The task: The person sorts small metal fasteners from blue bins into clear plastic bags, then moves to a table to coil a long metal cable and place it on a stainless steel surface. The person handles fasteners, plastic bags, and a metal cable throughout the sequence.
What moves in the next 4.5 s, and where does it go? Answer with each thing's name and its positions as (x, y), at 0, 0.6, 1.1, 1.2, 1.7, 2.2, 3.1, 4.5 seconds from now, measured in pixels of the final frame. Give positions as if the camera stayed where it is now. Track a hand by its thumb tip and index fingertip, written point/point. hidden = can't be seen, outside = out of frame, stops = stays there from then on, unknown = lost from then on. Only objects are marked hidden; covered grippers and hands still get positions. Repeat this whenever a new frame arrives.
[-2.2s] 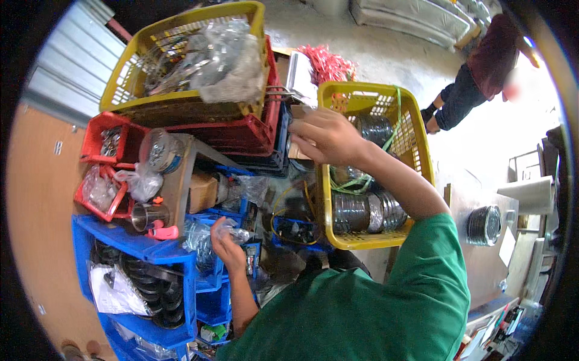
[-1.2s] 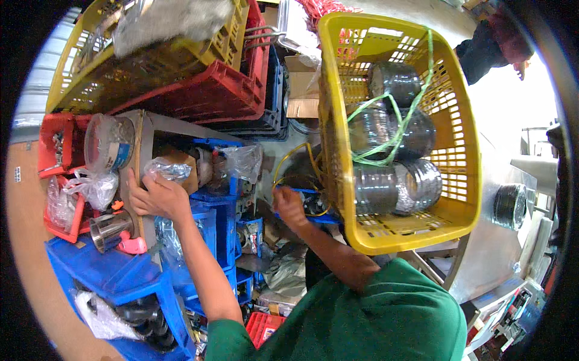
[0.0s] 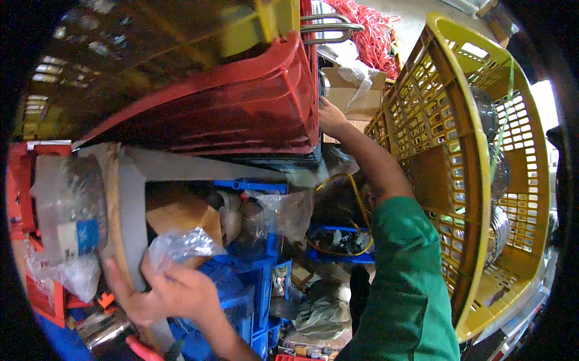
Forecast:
small clear plastic bag of fasteners: (184, 246) (201, 261) hidden hidden (541, 272) (523, 272) stops
flat metal band ring: (322, 95) (345, 175) hidden hidden hidden (523, 304) hidden hidden
left hand: (153, 257)/(145, 250) (184, 244)/(176, 235) unknown
right hand: (313, 121)/(309, 116) (336, 166)/(338, 166) (469, 359)/(458, 357) unknown

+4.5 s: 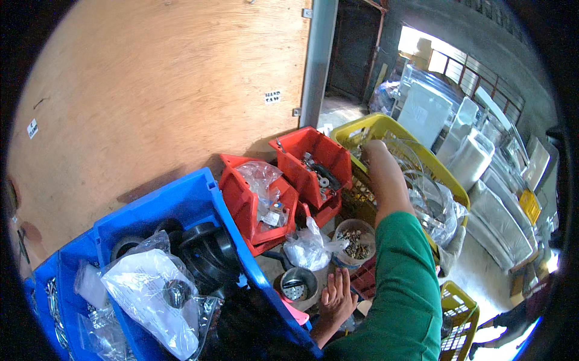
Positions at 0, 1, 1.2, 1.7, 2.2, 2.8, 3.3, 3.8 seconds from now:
long grey metal cable: (403, 167) (384, 161) (397, 157) (384, 159) (384, 111) (524, 97) hidden hidden
left hand: (353, 291)/(344, 270) (350, 290)/(342, 270) (355, 291)/(348, 272) (350, 290)/(344, 270) (347, 289)/(340, 269) (350, 288)/(340, 264) (351, 288)/(340, 261) (350, 328)/(341, 314)
right hand: (367, 157)/(363, 149) (359, 147)/(367, 149) (366, 177)/(369, 172) (365, 158)/(370, 158) (381, 91)/(392, 90) unknown

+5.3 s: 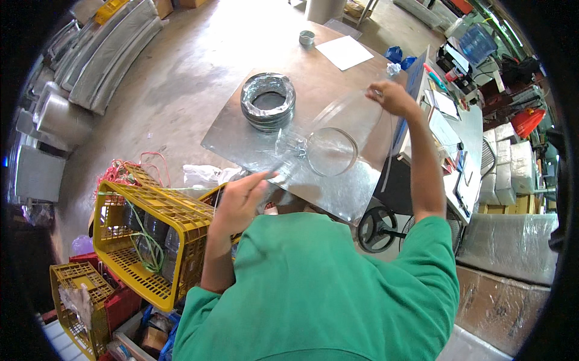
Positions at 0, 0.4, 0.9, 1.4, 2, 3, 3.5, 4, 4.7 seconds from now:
long grey metal cable: (339, 113) (346, 157) (364, 152) (333, 149) (308, 122) (326, 113) (330, 120) (336, 110) (356, 108)
left hand: (266, 183)/(270, 180) (313, 177)/(306, 182) (290, 185)/(274, 194) (271, 170)/(258, 173) (284, 119)/(302, 121) (304, 124)/(317, 124) (322, 143)/(329, 143) (315, 157)/(323, 164) (323, 162)/(338, 181)
right hand: (364, 102)/(365, 88) (352, 167)/(363, 158) (364, 135)/(364, 115) (351, 146)/(353, 147) (302, 164)/(301, 166) (328, 155)/(311, 170) (328, 149)/(311, 163) (331, 144)/(333, 117) (327, 129)/(342, 112)

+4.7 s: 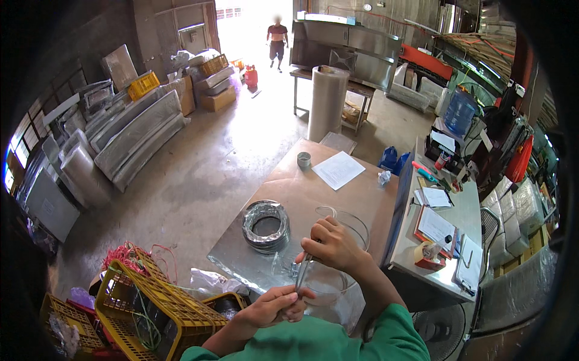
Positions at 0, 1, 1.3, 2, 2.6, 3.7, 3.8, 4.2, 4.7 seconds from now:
long grey metal cable: (321, 244) (289, 259) (292, 270) (307, 273) (275, 241) (319, 308) (325, 318) (319, 312) (311, 301)
left hand: (292, 290)/(306, 304) (308, 257)/(302, 259) (311, 273)/(301, 277) (312, 283)/(291, 297) (242, 201)/(234, 235) (336, 320)/(312, 334) (330, 323)/(306, 340) (318, 321)/(300, 328) (277, 283)/(261, 305)
right hand: (298, 262)/(310, 248) (301, 273)/(313, 269) (316, 275)/(332, 265) (337, 260)/(349, 254) (316, 301)/(306, 302) (337, 330)/(333, 292) (335, 335)/(323, 300) (330, 324)/(337, 316) (348, 285)/(343, 278)

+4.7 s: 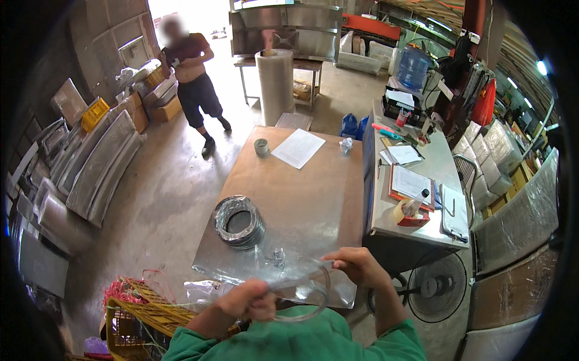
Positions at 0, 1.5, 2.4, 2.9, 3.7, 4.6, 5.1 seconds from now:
long grey metal cable: (297, 289) (299, 288) (278, 247) (283, 243) (268, 238) (272, 245) (281, 258)
left hand: (255, 279)/(248, 304) (288, 296)/(278, 309) (242, 226)/(252, 252) (255, 234)/(261, 259) (245, 227)/(255, 251) (233, 223)/(240, 251) (245, 241)/(251, 266)
right hand: (331, 265)/(325, 258) (318, 275)/(324, 268) (301, 227)/(289, 232) (290, 250)/(285, 243) (293, 241)/(297, 234) (314, 239)/(334, 238) (325, 253)/(343, 252)

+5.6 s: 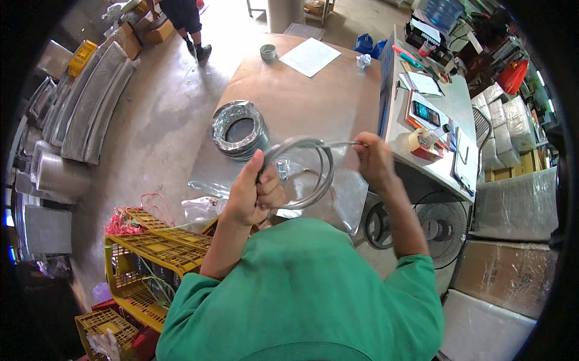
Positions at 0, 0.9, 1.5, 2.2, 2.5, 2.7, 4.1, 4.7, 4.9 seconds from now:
long grey metal cable: (297, 172) (270, 157) (275, 170) (253, 174) (201, 128) (206, 125) (249, 135) (270, 161) (281, 173)
left hand: (253, 152)/(260, 184) (232, 146)/(248, 172) (256, 161)/(264, 181) (194, 166)/(208, 191) (151, 149)/(178, 162) (158, 142)/(185, 156) (279, 168)/(261, 136) (241, 182)/(256, 157) (242, 187)/(261, 187)
right hand: (349, 145)/(355, 142) (318, 141)/(318, 138) (308, 158)/(311, 134) (314, 133)/(311, 131) (299, 154)/(316, 144) (262, 187)/(263, 158) (264, 162)/(264, 151) (305, 170)/(302, 161) (320, 154)/(316, 142)

